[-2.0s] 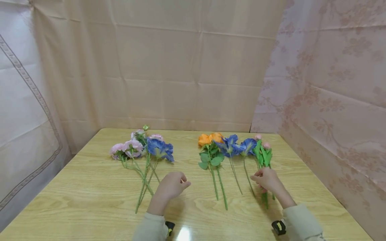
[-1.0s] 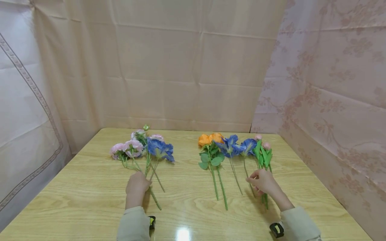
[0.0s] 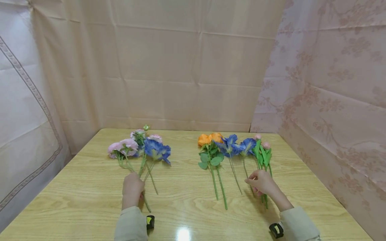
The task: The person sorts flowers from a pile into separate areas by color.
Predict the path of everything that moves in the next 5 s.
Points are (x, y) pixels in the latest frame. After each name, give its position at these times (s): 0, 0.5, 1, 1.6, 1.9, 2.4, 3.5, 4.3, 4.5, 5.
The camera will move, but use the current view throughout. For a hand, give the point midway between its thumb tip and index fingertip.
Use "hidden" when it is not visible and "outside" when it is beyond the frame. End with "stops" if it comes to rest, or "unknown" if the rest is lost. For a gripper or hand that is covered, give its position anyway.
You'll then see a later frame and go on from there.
pale pink peony stem with bud: (124, 151) (122, 147) (122, 148) (121, 136) (124, 124) (153, 113) (195, 120) (190, 123) (190, 126) (184, 132)
left hand: (140, 186) (139, 183) (144, 178) (142, 172) (142, 168) (167, 167) (198, 178) stops
right hand: (247, 180) (246, 181) (246, 183) (245, 183) (244, 184) (232, 183) (196, 196) (197, 192) (198, 190) (194, 188)

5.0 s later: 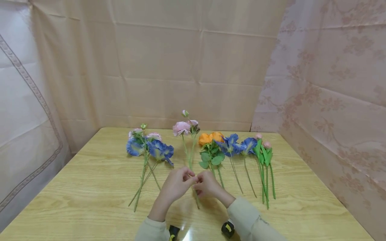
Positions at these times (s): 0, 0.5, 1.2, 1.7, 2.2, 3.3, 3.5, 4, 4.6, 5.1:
pale pink peony stem with bud: (185, 131) (187, 140) (184, 144) stops
pink and white peony stem with leaves: (143, 137) (143, 137) (143, 137) (143, 137) (143, 137) (143, 137) (143, 137) (142, 137) (133, 137) (133, 128)
left hand: (197, 177) (197, 179) (197, 179) (197, 180) (172, 171) (142, 188) (142, 187) (139, 187) (134, 186) (138, 181)

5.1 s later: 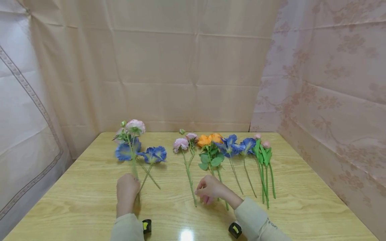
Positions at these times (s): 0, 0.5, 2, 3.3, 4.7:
pink and white peony stem with leaves: (131, 132) (143, 112) (181, 106) (186, 128) (186, 138)
left hand: (138, 185) (151, 175) (185, 182) (188, 185) (189, 188)
right hand: (197, 193) (196, 194) (183, 191) (195, 192) (197, 196)

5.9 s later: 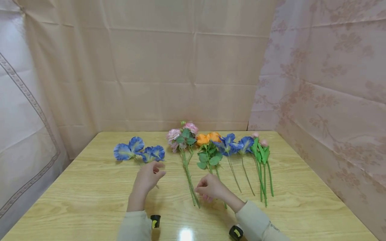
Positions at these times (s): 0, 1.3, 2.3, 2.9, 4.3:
blue iris stem: (153, 155) (152, 156) (154, 136) (184, 128) (198, 127)
left hand: (164, 170) (140, 189) (150, 177) (180, 176) (198, 179)

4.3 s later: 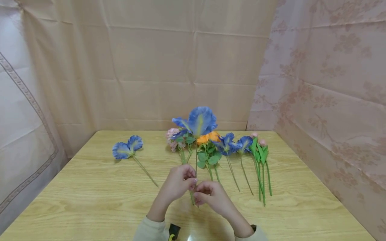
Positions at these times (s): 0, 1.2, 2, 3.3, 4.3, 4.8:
blue iris stem: (198, 126) (239, 122) (234, 135) stops
left hand: (197, 178) (202, 181) (202, 184) (188, 176) (149, 165) (149, 169)
right hand: (194, 194) (237, 175) (239, 177) (236, 176) (231, 180) (230, 182)

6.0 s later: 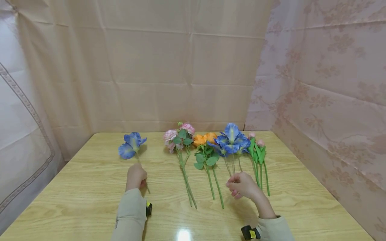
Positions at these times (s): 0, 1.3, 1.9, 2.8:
blue iris stem: (133, 147) (184, 127) (196, 126) (241, 115)
left hand: (143, 178) (189, 175) (204, 176) (206, 182)
right hand: (227, 185) (203, 188) (203, 189) (235, 171)

